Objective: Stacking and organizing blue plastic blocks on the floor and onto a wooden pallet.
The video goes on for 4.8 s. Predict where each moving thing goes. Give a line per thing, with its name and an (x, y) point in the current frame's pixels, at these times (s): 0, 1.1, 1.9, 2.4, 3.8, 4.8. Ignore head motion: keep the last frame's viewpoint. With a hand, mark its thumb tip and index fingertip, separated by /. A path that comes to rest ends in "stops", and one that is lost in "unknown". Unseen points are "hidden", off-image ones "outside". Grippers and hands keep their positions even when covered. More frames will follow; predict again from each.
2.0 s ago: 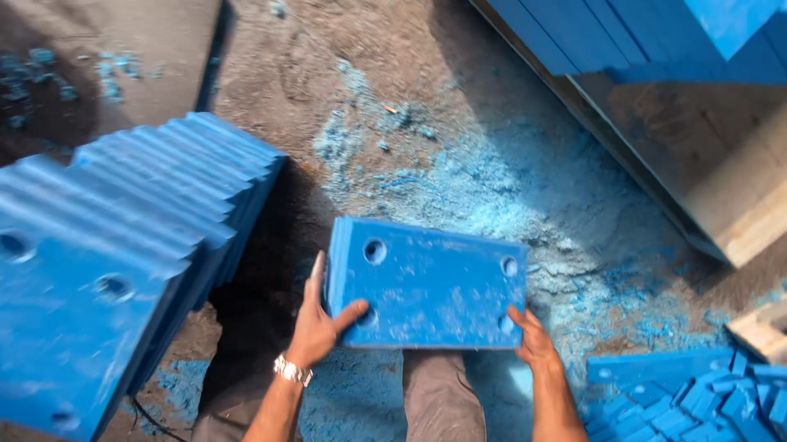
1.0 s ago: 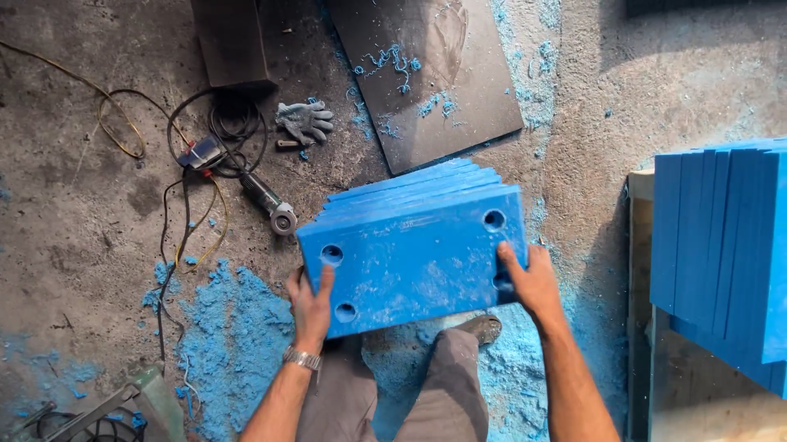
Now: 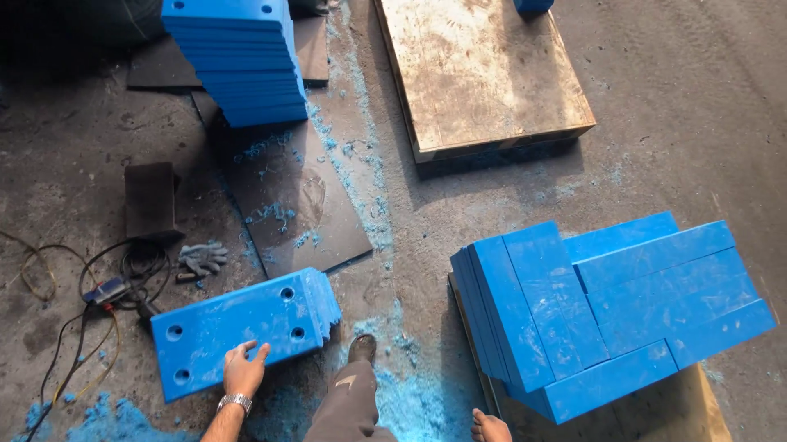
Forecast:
left hand: (267, 346)/(253, 343) (340, 140)/(342, 148) outside outside outside outside
right hand: (471, 411)/(473, 426) (486, 179)/(487, 186) (432, 12)/(429, 21) outside outside outside

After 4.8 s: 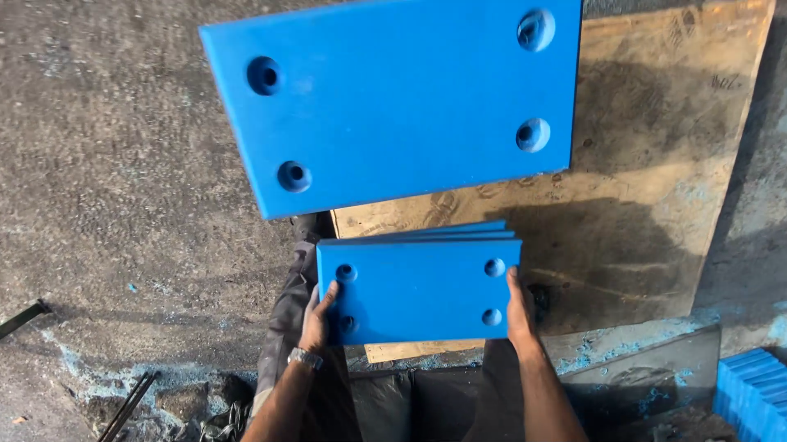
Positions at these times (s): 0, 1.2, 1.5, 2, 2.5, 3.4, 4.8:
bunch of blue plastic blocks: (418, 290) (403, 224) (408, 209) (408, 209) (408, 209) (408, 209) hidden
bunch of blue plastic blocks: (400, 101) (400, 101) (400, 101) (409, 116) (409, 174) (407, 250) (410, 207)
bunch of blue plastic blocks: hidden hidden hidden hidden (395, 61) (395, 61) (409, 116)
left hand: (333, 285)/(340, 279) (322, 217)/(328, 216) (252, 214)/(261, 200) (264, 175)/(266, 156) (266, 193)/(288, 178) (328, 244)/(334, 244) (281, 156)/(277, 147)
right hand: (514, 271)/(511, 270) (470, 198)/(468, 197) (565, 174)/(557, 162) (564, 113)/(571, 113) (565, 131)/(569, 132) (488, 231)/(488, 240) (529, 120)/(536, 117)

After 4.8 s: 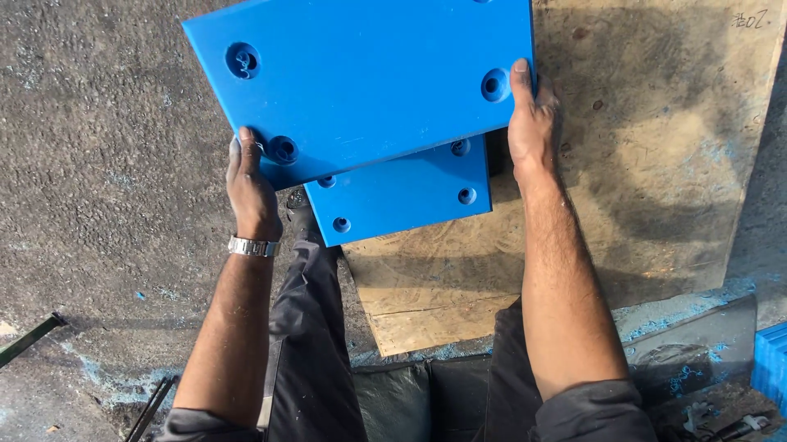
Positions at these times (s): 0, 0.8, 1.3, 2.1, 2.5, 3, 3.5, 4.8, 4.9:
bunch of blue plastic blocks: (375, 74) (398, 256) (399, 214) (405, 222) (405, 222) hidden hidden hidden hidden
blue plastic block with four holes: hidden (382, 92) (382, 92) (388, 130) (394, 229) (395, 196) (400, 196) (397, 190) (397, 190)
left hand: (240, 136)/(242, 129) (310, 316)/(297, 277) (325, 251)/(318, 232) (309, 210)/(285, 192) (341, 307)/(320, 291) (324, 250)/(300, 232) (334, 244)/(312, 231) (321, 296)/(323, 286) (357, 326)/(355, 317)
right hand: (520, 66)/(531, 68) (499, 271)/(508, 280) (473, 222)/(484, 227) (507, 164)/(523, 159) (504, 240)/(505, 229) (490, 220)/(506, 212) (492, 203)/(500, 199) (459, 333)/(454, 327) (459, 381)/(456, 394)

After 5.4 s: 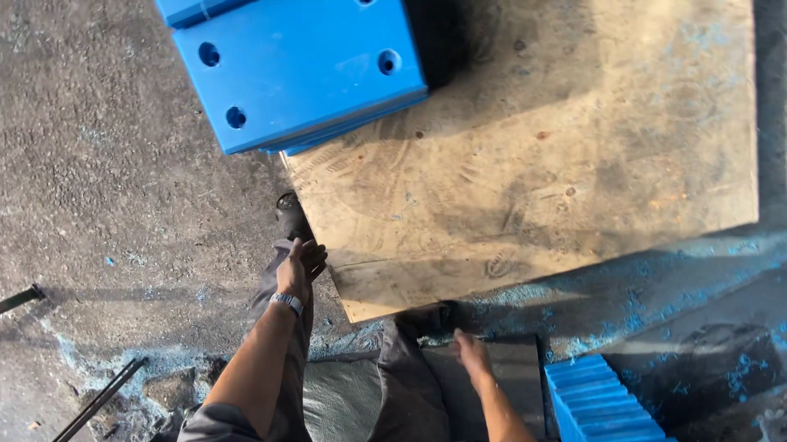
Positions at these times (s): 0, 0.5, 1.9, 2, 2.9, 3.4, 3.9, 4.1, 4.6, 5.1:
left hand: (302, 242)/(317, 245) (287, 166)/(297, 161) (260, 102)/(293, 116) (259, 99)/(290, 111) (212, 110)/(247, 108) (341, 232)/(343, 233) outside outside outside outside/(595, 420)
right hand: (457, 331)/(453, 338) (353, 151)/(345, 157) (401, 81)/(398, 87) (418, 68)/(415, 75) (439, 185)/(430, 196) (456, 375)/(445, 374) outside outside outside outside

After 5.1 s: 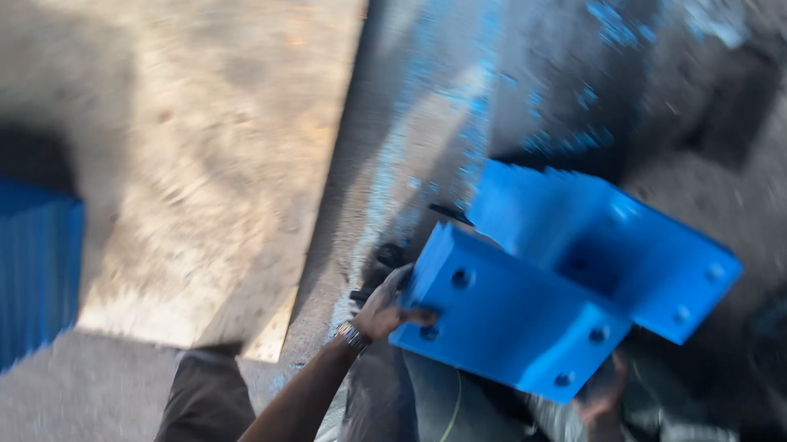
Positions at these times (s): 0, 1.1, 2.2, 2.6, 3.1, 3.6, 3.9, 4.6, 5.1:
bunch of blue plastic blocks: (510, 316) (133, 287) (143, 279) (90, 269) stops
bunch of blue plastic blocks: (652, 264) (652, 264) (652, 264) (652, 264) (652, 264) (616, 257) (597, 256) (388, 303) (141, 303)
left hand: (427, 319)/(407, 262) (58, 364)/(95, 340) (97, 356)/(107, 365) (195, 308)/(199, 303) (516, 253)/(498, 234) (548, 257)/(562, 238) (568, 219)/(522, 204) (276, 344)/(266, 312) (117, 374)/(130, 362)
right hand: (618, 348)/(588, 327) (96, 221)/(139, 210) (144, 213)/(183, 207) (294, 309)/(305, 307) (626, 362)/(623, 370) (718, 293)/(691, 306) (687, 315)/(657, 302) (484, 275)/(474, 269) (114, 229)/(159, 211)

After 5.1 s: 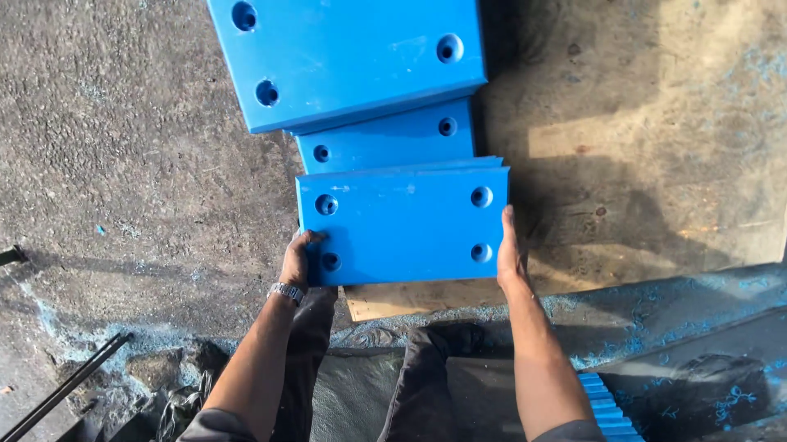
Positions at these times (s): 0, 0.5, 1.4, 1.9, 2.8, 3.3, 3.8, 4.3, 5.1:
bunch of blue plastic blocks: (403, 227) (383, 167) (383, 154) (383, 154) (383, 154) (383, 154) (383, 154) hidden hidden
bunch of blue plastic blocks: outside outside outside outside outside (430, 366) (402, 289) (400, 186) (410, 189)
left hand: (313, 236)/(322, 232) (315, 185)/(301, 179) outside/(579, 440) outside outside/(592, 440) (444, 387)/(441, 354) (307, 298)/(318, 284) (270, 197)/(272, 190) (278, 209)/(292, 204)
right hand: (511, 211)/(507, 210) (467, 159)/(481, 162) outside outside outside outside/(536, 435) (531, 294)/(516, 286) (487, 167)/(504, 175) (497, 170)/(500, 174)

